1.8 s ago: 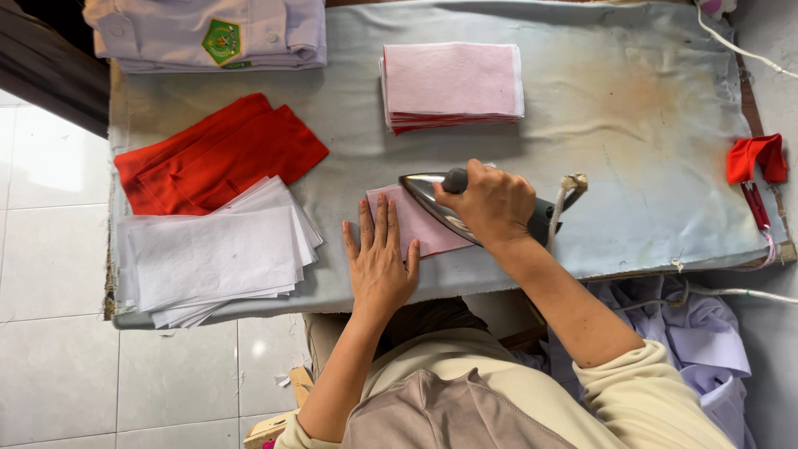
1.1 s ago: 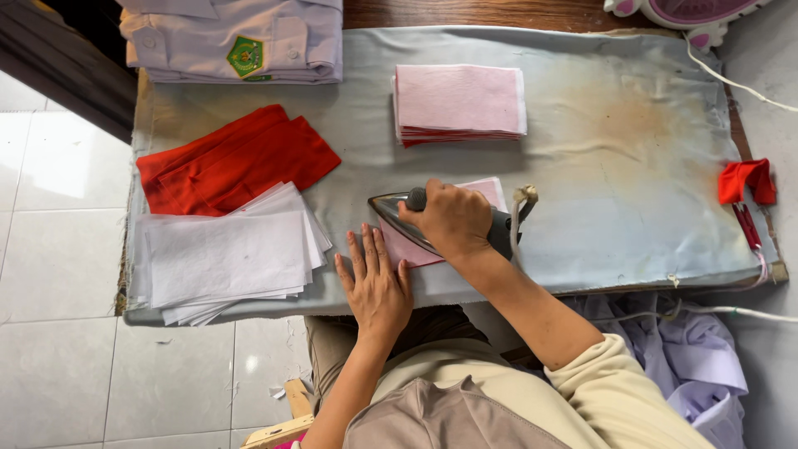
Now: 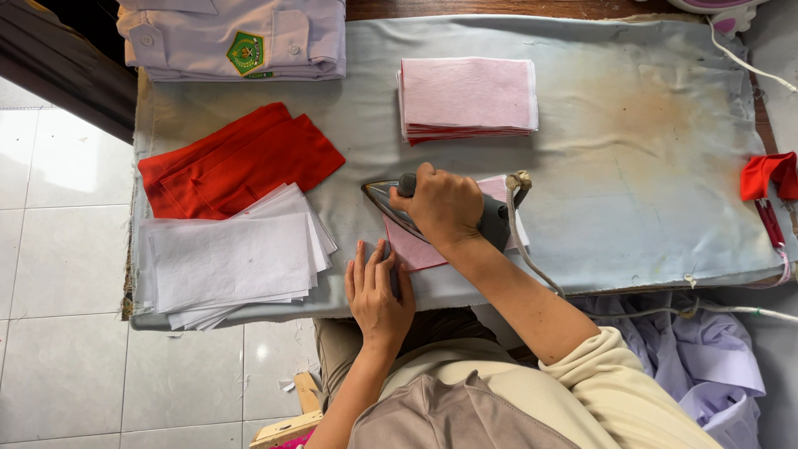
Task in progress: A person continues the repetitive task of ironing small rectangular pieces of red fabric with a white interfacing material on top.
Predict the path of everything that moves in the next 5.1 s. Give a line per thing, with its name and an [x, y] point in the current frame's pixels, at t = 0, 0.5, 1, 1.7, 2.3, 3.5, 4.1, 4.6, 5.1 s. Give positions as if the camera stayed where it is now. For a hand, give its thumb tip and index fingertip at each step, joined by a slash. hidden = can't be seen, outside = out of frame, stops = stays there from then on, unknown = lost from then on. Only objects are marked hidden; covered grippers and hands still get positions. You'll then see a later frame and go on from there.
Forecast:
grey electric iron: [439, 212] [477, 256] [431, 238] [424, 235] [425, 246] [424, 254] [426, 258] [495, 249] [477, 217]
left hand: [402, 265]/[395, 256] [398, 269]/[395, 268] [399, 272]/[396, 279] [361, 282]/[366, 282] [336, 287]/[341, 287] [324, 286]/[330, 286] [317, 290]/[322, 287] [333, 276]/[338, 274] [416, 256]/[409, 240]
right hand: [394, 197]/[427, 191] [427, 246]/[467, 242] [381, 228]/[416, 218] [374, 223]/[408, 215] [376, 237]/[409, 228] [373, 250]/[408, 241] [374, 256]/[409, 246] [444, 243]/[483, 228] [430, 214]/[468, 201]

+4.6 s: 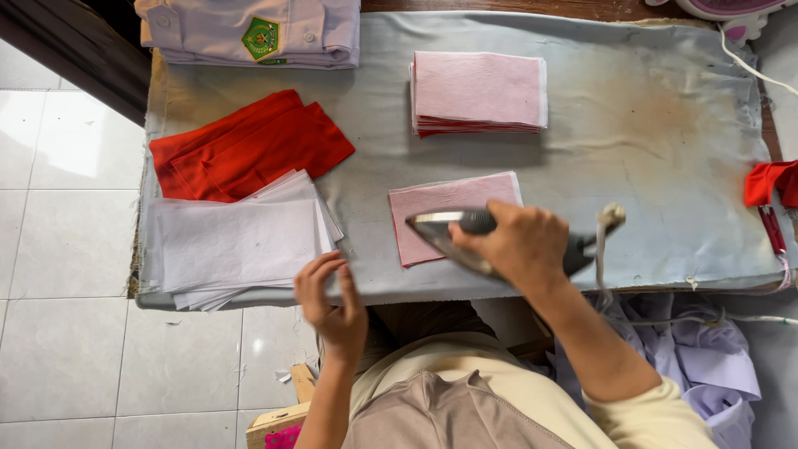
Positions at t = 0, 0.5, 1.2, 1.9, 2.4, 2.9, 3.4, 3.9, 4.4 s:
grey electric iron: [501, 242] [484, 213] [493, 221] [523, 211] [523, 204] [666, 223] [687, 205] stops
red fabric rectangle: [266, 155] [266, 155] [266, 155] [266, 155] [266, 155] [266, 155] [266, 155] [261, 156] [247, 160]
left hand: [340, 264]/[346, 262] [422, 249]/[415, 232] [413, 248]/[399, 228] [413, 246]/[396, 223] [399, 250]/[395, 225] [315, 255]/[298, 246] [308, 252]/[303, 249] [319, 256]/[303, 249] [318, 259]/[307, 249]
right hand: [450, 236]/[489, 223] [437, 208]/[474, 197] [440, 212]/[480, 204] [476, 190]/[516, 187] [476, 184]/[517, 182] [628, 189]/[671, 193] [412, 171]/[420, 171] [327, 140]/[336, 134] [302, 129]/[307, 128]

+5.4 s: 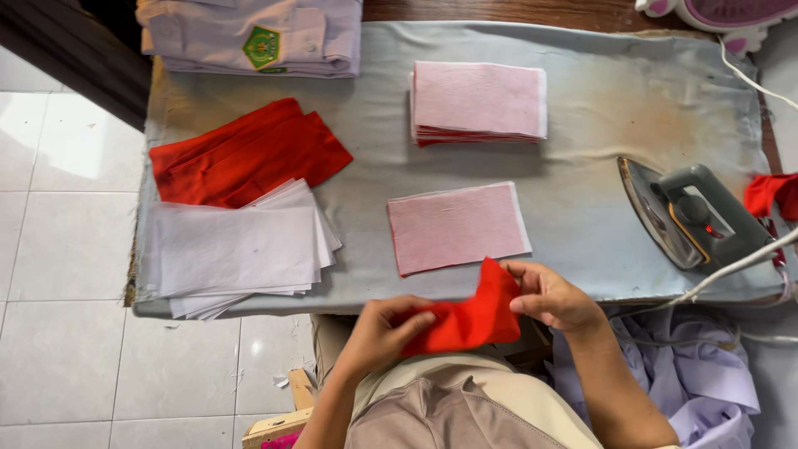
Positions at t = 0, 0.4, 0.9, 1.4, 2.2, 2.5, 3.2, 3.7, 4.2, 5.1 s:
red fabric rectangle: [464, 321] [471, 246] [465, 223] [463, 223] [458, 224] stops
white interfacing sheet: [239, 251] [239, 251] [239, 251] [239, 251] [239, 251] [239, 251] [239, 251] [239, 251] [237, 252] [441, 298]
left hand: [436, 317]/[441, 310] [416, 217]/[419, 216] [414, 202]/[403, 189] [417, 224]/[394, 196] [405, 237]/[388, 205] [411, 236]/[386, 191] [384, 258]/[382, 234] [316, 263]/[299, 253] [284, 260]/[284, 261] [394, 264]/[395, 263]
right hand: [510, 306]/[488, 281] [524, 239]/[514, 215] [509, 213]/[521, 209] [513, 237]/[530, 214] [512, 243]/[529, 217] [515, 237]/[539, 212] [464, 246]/[466, 204] [412, 285]/[403, 241] [407, 296]/[397, 245] [475, 323]/[459, 301]

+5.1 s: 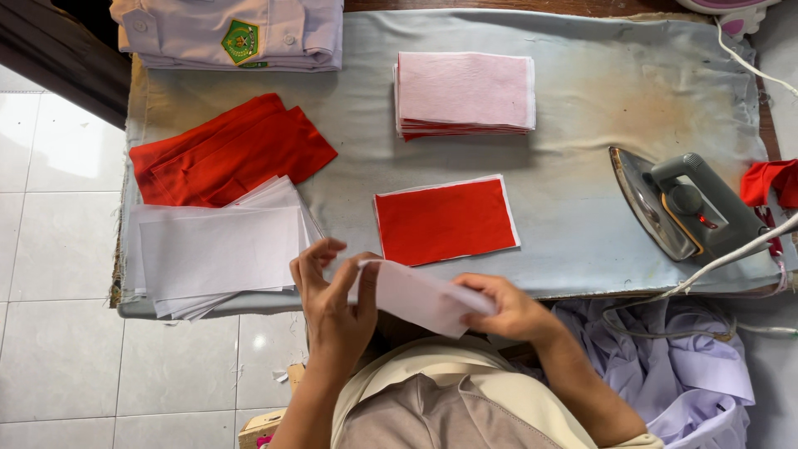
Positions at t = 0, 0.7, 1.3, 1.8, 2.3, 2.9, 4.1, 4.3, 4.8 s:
grey electric iron: [678, 206] [678, 206] [678, 206] [678, 206] [678, 206] [678, 206] [636, 207] [520, 220] [494, 217]
white interfacing sheet: [424, 297] [448, 223] stops
left hand: [373, 264]/[375, 262] [393, 235]/[371, 212] [394, 235]/[369, 211] [395, 233]/[377, 199] [433, 247]/[395, 200] [429, 252]/[359, 195] [431, 250]/[393, 200] stops
right hand: [459, 322]/[443, 299] [503, 211]/[522, 189] [501, 212]/[526, 189] [501, 213]/[528, 189] [436, 250]/[447, 204] [389, 155]/[388, 162] [608, 150]/[638, 173] [466, 186]/[508, 194] [451, 187]/[485, 193]

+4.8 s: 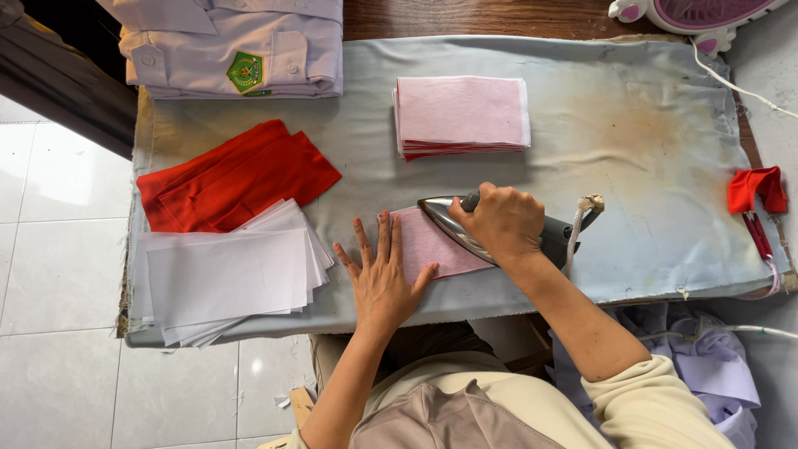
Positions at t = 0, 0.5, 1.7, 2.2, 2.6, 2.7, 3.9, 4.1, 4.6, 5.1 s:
grey electric iron: [499, 232] [499, 229] [509, 228] [524, 242] [468, 243] [468, 242] [483, 266] [472, 268] [428, 235] [421, 232]
left hand: [437, 266]/[395, 220] [437, 265]/[393, 220] [434, 265]/[394, 220] [403, 273]/[387, 237] [405, 273]/[386, 237] [405, 273]/[386, 237] [397, 278]/[385, 255] [393, 285]/[396, 277] [395, 284]/[390, 281] [396, 286]/[388, 275]
right hand: [455, 204]/[488, 209] [457, 205]/[489, 209] [461, 199]/[497, 201] [474, 200]/[516, 210] [426, 216]/[458, 221] [427, 216]/[458, 220] [437, 238]/[472, 239] [423, 239]/[466, 238] [387, 210]/[414, 213] [383, 205]/[409, 208]

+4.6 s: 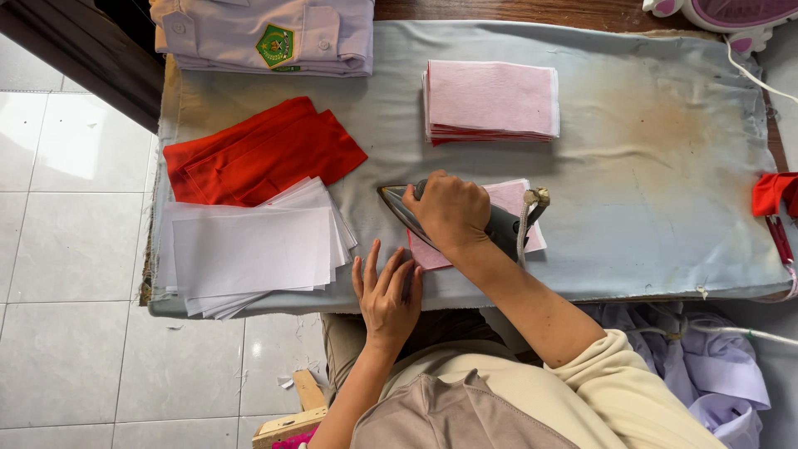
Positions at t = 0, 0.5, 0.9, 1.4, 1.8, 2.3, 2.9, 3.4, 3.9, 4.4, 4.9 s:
grey electric iron: [454, 220] [447, 215] [445, 213] [466, 262] [437, 252] [440, 249] [453, 265] [500, 207] [500, 207] [502, 208] [529, 200]
left hand: [418, 266]/[413, 263] [419, 268]/[412, 257] [416, 270]/[418, 268] [369, 289]/[379, 280] [313, 209]/[318, 201] [352, 156]/[342, 150] [343, 142]/[335, 144] [331, 136]/[328, 144] [341, 140]/[333, 146] [341, 143]/[332, 147] [333, 134]/[334, 141]
right hand: [411, 192]/[439, 197] [407, 188]/[434, 192] [403, 189]/[433, 193] [414, 239]/[455, 236] [391, 234]/[421, 236] [394, 234]/[421, 236] [402, 268]/[430, 265] [453, 214]/[479, 196] [457, 208]/[479, 194] [459, 203]/[483, 192] [479, 177]/[512, 172]

